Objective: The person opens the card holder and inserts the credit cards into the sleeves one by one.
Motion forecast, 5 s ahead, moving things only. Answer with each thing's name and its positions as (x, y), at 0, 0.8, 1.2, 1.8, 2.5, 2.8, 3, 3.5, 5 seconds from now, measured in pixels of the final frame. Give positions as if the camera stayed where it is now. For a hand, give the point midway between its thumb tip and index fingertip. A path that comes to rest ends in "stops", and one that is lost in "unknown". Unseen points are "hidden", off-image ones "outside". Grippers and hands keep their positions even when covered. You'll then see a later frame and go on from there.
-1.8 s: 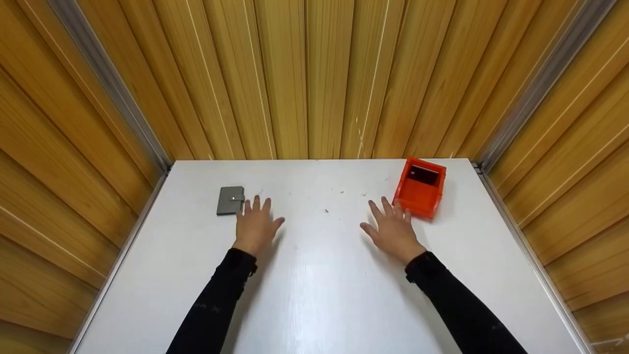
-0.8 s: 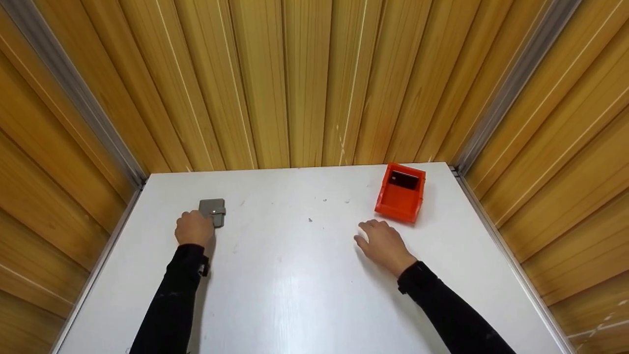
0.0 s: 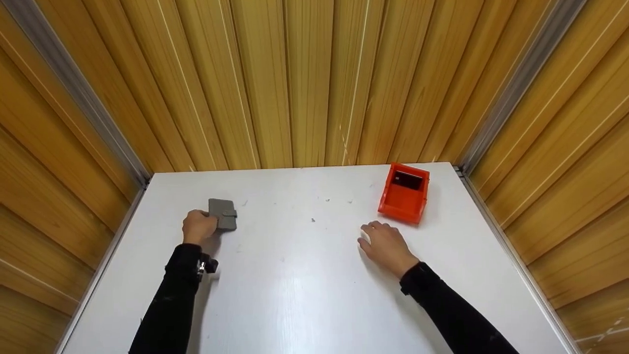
gray card holder with clear sleeves: (222, 214) (292, 209) (317, 233) (321, 234) (323, 231) (321, 228) (321, 227) (320, 226) (322, 236)
left hand: (216, 221) (288, 216) (313, 240) (319, 243) (323, 241) (322, 238) (321, 237) (320, 235) (317, 242)
right hand: (366, 238) (353, 232) (336, 243) (333, 246) (337, 242) (337, 240) (336, 237) (336, 236) (343, 230)

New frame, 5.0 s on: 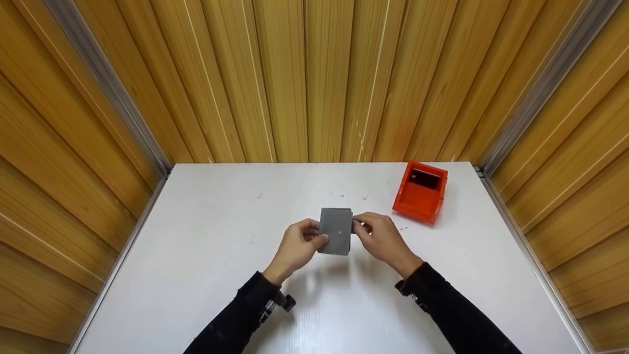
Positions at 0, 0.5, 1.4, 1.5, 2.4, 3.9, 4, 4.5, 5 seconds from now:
gray card holder with clear sleeves: (335, 231) (334, 230) (337, 236) (338, 238) (339, 243) (337, 248) (336, 249) (336, 254) (337, 256)
left hand: (330, 237) (328, 232) (331, 238) (331, 239) (331, 238) (322, 245) (321, 247) (319, 249) (316, 252)
right hand: (356, 226) (354, 225) (354, 231) (353, 233) (354, 238) (361, 241) (360, 242) (362, 247) (364, 247)

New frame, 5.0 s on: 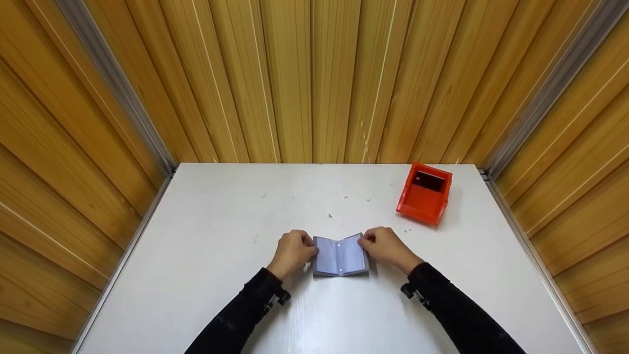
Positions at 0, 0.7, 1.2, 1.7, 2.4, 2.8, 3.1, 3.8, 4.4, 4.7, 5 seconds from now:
right hand: (367, 249) (370, 253) (367, 249) (363, 247) (363, 248) (364, 248) (361, 244) (342, 240) (339, 243) (346, 242) (355, 246)

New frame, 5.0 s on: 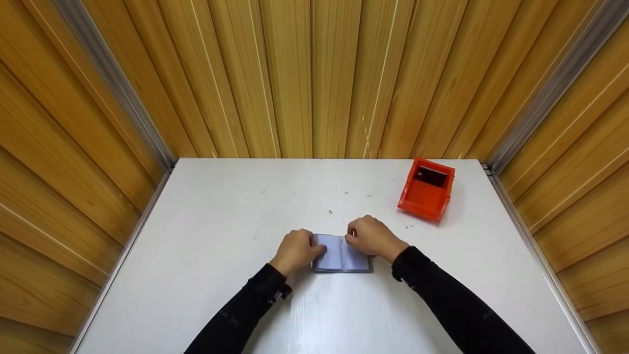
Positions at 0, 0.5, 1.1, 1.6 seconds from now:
right hand: (355, 242) (361, 248) (363, 250) (371, 236)

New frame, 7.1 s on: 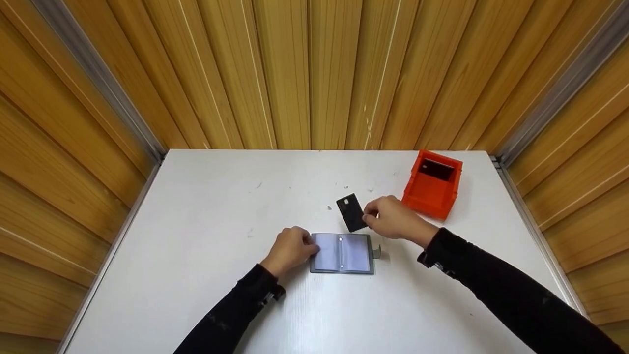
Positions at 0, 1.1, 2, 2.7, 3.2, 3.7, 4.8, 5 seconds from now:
black credit card: (352, 212) (351, 246) (350, 247) (347, 248) (343, 249) (339, 249) (333, 250) (332, 250)
right hand: (371, 224) (371, 255) (371, 256) (366, 258) (364, 258) (358, 260) (352, 260) (352, 261)

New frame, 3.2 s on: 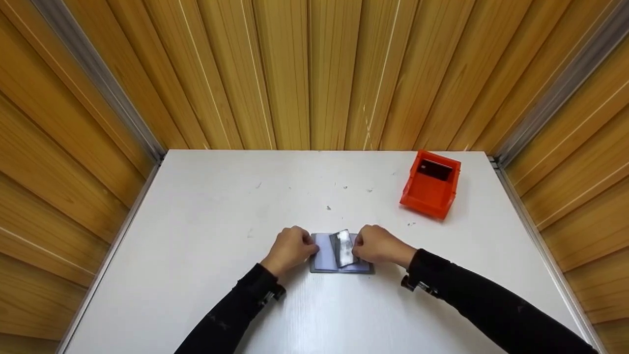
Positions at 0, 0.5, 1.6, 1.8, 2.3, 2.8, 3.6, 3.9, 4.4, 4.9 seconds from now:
black credit card: (343, 249) (339, 249) (333, 250) (331, 250) stops
right hand: (364, 258) (358, 259) (352, 260) (351, 261) (350, 263) (349, 263) (346, 255) (357, 236) (369, 242) (368, 242)

